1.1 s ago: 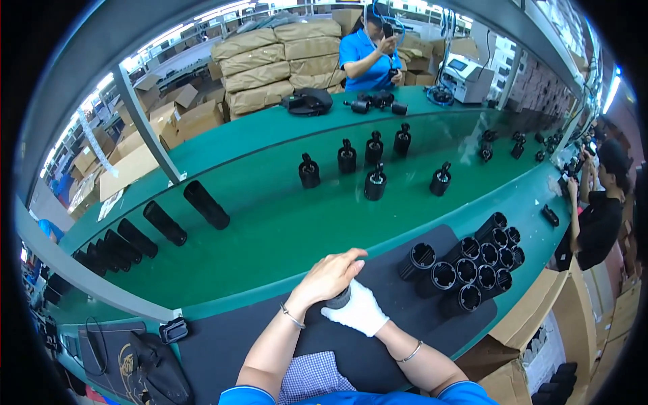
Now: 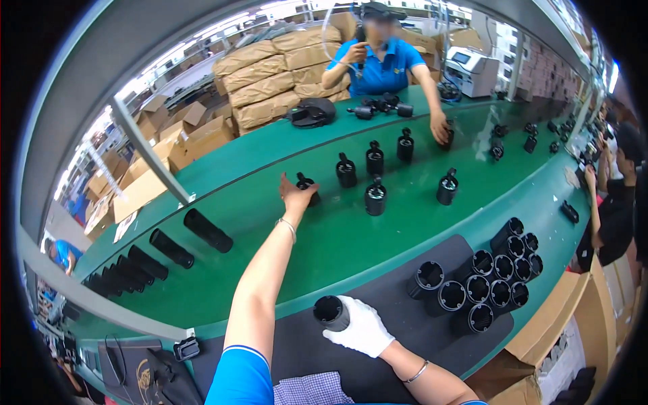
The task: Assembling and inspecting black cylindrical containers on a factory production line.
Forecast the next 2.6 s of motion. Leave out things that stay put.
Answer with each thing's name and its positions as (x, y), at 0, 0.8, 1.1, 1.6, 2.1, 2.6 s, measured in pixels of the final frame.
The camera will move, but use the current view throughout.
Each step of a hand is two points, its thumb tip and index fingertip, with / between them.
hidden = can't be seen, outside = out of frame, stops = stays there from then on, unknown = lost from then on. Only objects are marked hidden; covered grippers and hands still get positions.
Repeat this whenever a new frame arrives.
black perforated cylindrical shell: (332, 314) (351, 314) (399, 331) (390, 356) (395, 360) (393, 360)
black cylindrical base with stem: (308, 191) (281, 337) (299, 359) (320, 379) (335, 381) (336, 382)
left hand: (309, 185)/(286, 173) (280, 336)/(284, 307) (299, 358)/(313, 318) (326, 386)/(347, 348) (339, 395)/(359, 361) (346, 391)/(363, 360)
right hand: (328, 331)/(338, 300) (346, 338)/(368, 300) (394, 353)/(411, 319) (404, 357)/(411, 327) (404, 358)/(403, 336) (404, 349)/(399, 336)

